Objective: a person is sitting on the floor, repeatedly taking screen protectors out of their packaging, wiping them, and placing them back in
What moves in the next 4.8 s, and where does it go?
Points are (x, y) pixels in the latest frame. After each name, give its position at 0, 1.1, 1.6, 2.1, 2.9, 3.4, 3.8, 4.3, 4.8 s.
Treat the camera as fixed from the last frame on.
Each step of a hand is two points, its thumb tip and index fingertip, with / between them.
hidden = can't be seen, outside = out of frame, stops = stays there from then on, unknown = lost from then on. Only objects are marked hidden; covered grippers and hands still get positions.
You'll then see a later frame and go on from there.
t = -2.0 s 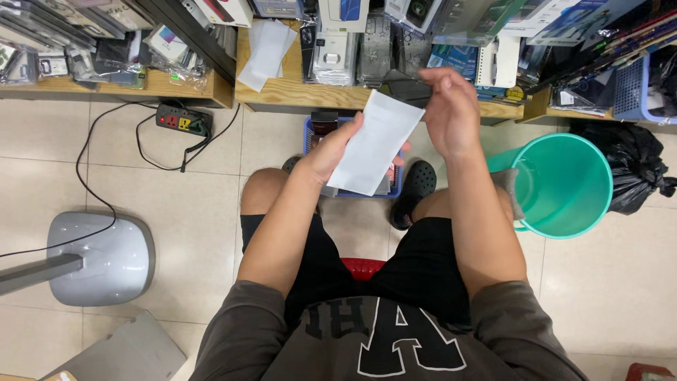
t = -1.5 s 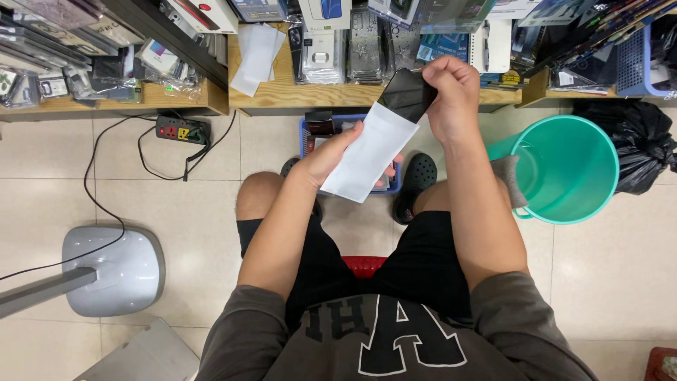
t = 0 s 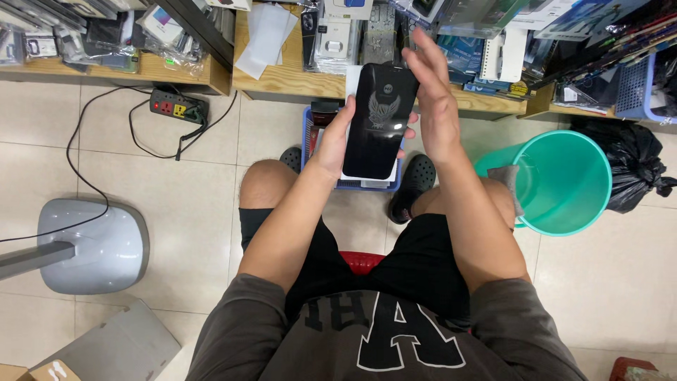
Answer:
black screen protector with wing logo: (379, 121) (323, 81) (369, 116) (363, 111) (318, 85) (324, 87) (346, 101) (366, 108) (371, 120)
white paper sleeve: (352, 85) (283, 50) (351, 84) (344, 78) (272, 53) (277, 56) (306, 62) (345, 77) (347, 81)
left hand: (351, 98)/(404, 103) (284, 64)/(349, 57) (350, 93)/(385, 94) (344, 89)/(379, 81) (278, 67)/(343, 58) (284, 72)/(348, 60) (308, 76)/(369, 76) (337, 89)/(364, 82) (345, 92)/(379, 84)
right hand: (443, 101)/(406, 59) (353, 168)/(332, 142) (393, 114)/(399, 58) (359, 152)/(347, 91) (329, 192)/(309, 152) (349, 165)/(339, 116) (361, 151)/(350, 97) (358, 154)/(345, 96) (394, 119)/(399, 60)

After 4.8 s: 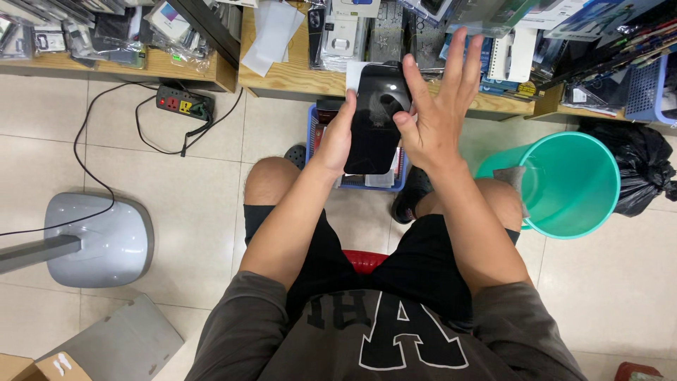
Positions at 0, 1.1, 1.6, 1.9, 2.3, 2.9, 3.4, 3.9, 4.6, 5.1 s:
black screen protector with wing logo: (377, 120) (445, 103) (438, 116) (434, 113) (436, 110) (420, 110) (401, 120) (404, 127) (409, 154) (351, 91)
white paper sleeve: (353, 79) (353, 97) (359, 104) (359, 104) (360, 104) (363, 104) (386, 112) (385, 126) (422, 114) (409, 82)
left hand: (351, 90)/(386, 83) (347, 81)/(362, 67) (349, 82)/(370, 78) (350, 82)/(368, 76) (349, 82)/(368, 75) (355, 84)/(372, 76) (396, 112)/(403, 87) (400, 148)/(417, 107) (393, 173)/(418, 149) (359, 121)/(365, 88)
right hand: (400, 119)/(406, 59) (505, 65)/(464, 28) (496, 71)/(451, 50) (493, 70)/(451, 46) (492, 66)/(449, 45) (444, 62)/(439, 44) (415, 79)/(427, 62) (468, 69)/(434, 73) (454, 85)/(457, 87) (446, 70)/(451, 72)

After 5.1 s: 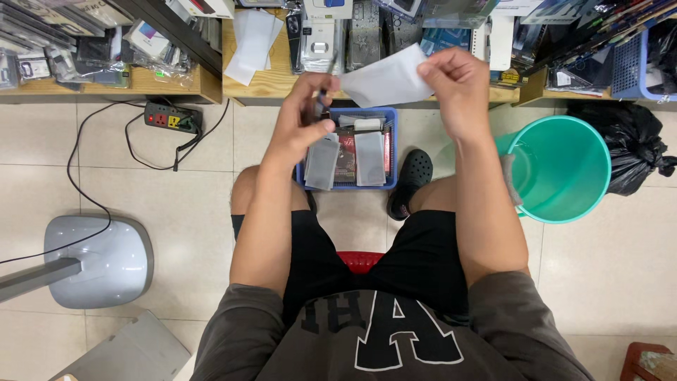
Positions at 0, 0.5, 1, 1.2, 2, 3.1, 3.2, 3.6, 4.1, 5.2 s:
black screen protector with wing logo: (324, 93) (352, 117) (357, 114) (354, 112) (360, 116) (361, 122) (359, 123) (360, 122) (360, 120) (353, 138)
white paper sleeve: (385, 79) (376, 106) (374, 95) (373, 98) (374, 104) (375, 111) (374, 114) (376, 120) (375, 122) (397, 106)
left hand: (334, 122)/(339, 89) (358, 144)/(362, 105) (360, 143)/(363, 103) (364, 141)/(363, 102) (366, 143)/(365, 106) (367, 149)/(369, 111) (367, 148)/(369, 113) (369, 150)/(373, 115) (365, 144)/(370, 119) (360, 141)/(377, 139)
right hand: (420, 65)/(425, 66) (401, 89)/(395, 86) (387, 93)/(398, 82) (390, 87)/(392, 83) (406, 96)/(385, 103) (393, 96)/(387, 99) (394, 97)/(386, 100) (398, 105)/(389, 109) (387, 104)/(386, 103) (410, 65)/(418, 67)

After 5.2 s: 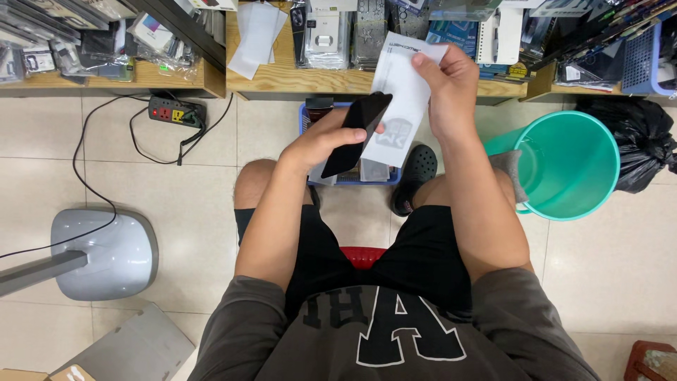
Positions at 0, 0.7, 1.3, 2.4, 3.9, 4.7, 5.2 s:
black screen protector with wing logo: (357, 132) (355, 118) (354, 95) (448, 101) (365, 86) (359, 105) (367, 101)
white paper sleeve: (402, 99) (396, 108) (362, 72) (337, 94) (348, 107) (336, 102) (331, 97)
left hand: (364, 134)/(381, 133) (327, 90)/(383, 103) (349, 93)/(362, 74) (334, 82)/(286, 44) (343, 85)/(347, 68) (330, 73)/(325, 63) (318, 73)/(322, 61)
right hand: (415, 57)/(424, 59) (412, 82)/(418, 52) (344, 132)/(379, 55) (472, 128)/(408, 107) (347, 112)/(384, 60) (384, 67)/(371, 72) (393, 68)/(347, 78)

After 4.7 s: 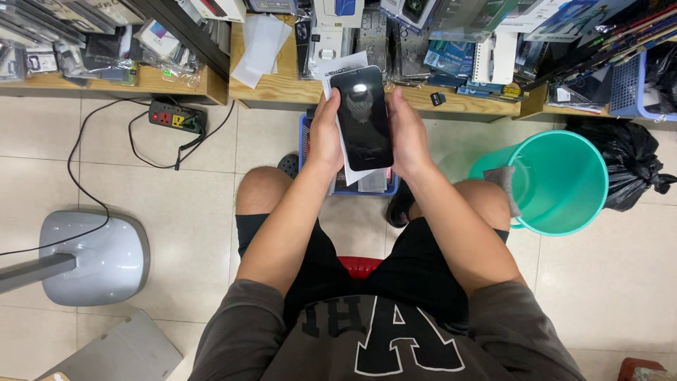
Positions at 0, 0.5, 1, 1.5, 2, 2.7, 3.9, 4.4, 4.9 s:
black screen protector with wing logo: (363, 119) (371, 115) (428, 89) (453, 76) (429, 87) (418, 82) hidden hidden hidden
white paper sleeve: (341, 114) (336, 109) (368, 143) (367, 156) (366, 166) (377, 160) (368, 143) (360, 134) (386, 147)
left hand: (336, 87)/(331, 77) (324, 86)/(328, 75) (371, 111)/(374, 113) (383, 141)/(368, 144) (387, 152)/(368, 156) (389, 131)/(384, 140) (374, 124)/(368, 96) (363, 116)/(355, 88) (332, 84)/(321, 66)
right hand: (390, 84)/(376, 87) (398, 85)/(353, 92) (477, 60)/(415, 56) (509, 51)/(438, 46) (476, 58)/(402, 64) (459, 60)/(392, 63) (384, 107)/(381, 91) (379, 119)/(371, 91) (399, 144)/(396, 138)

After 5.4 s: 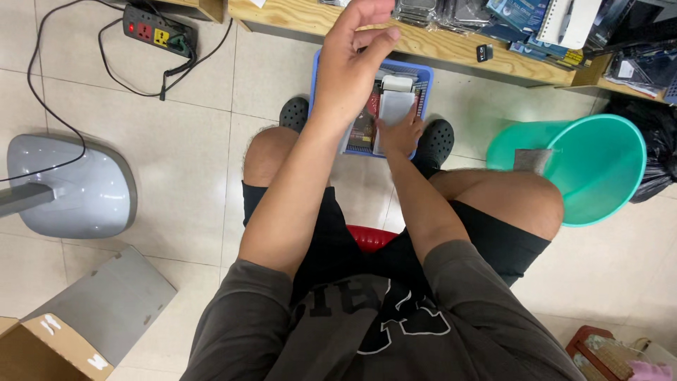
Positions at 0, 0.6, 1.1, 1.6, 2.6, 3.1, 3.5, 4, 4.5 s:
white paper sleeve: (347, 132) (349, 112) (345, 114) (390, 22) (422, 100) (422, 104) (454, 144) (519, 222) (523, 227)
black screen protector with wing logo: hidden hidden hidden hidden outside outside (453, 23) (500, 104) (526, 110)
left hand: (394, 33)/(393, 7) (369, 28)/(367, 10) (363, 25)/(363, 9) (324, 4)/outside (349, 30)/(439, 29) (351, 37)/(440, 35) (393, 64)/(442, 80) (427, 111)/(491, 147) (443, 126)/(495, 160)
right hand: (380, 121)/(415, 108) (329, 134)/(359, 121) (354, 125)/(351, 127) (404, 43)/(404, 47) (390, 122)/(388, 114) (385, 127)/(380, 121) (512, 76)/(487, 50) (557, 144)/(493, 67) (619, 95)/(575, 31)

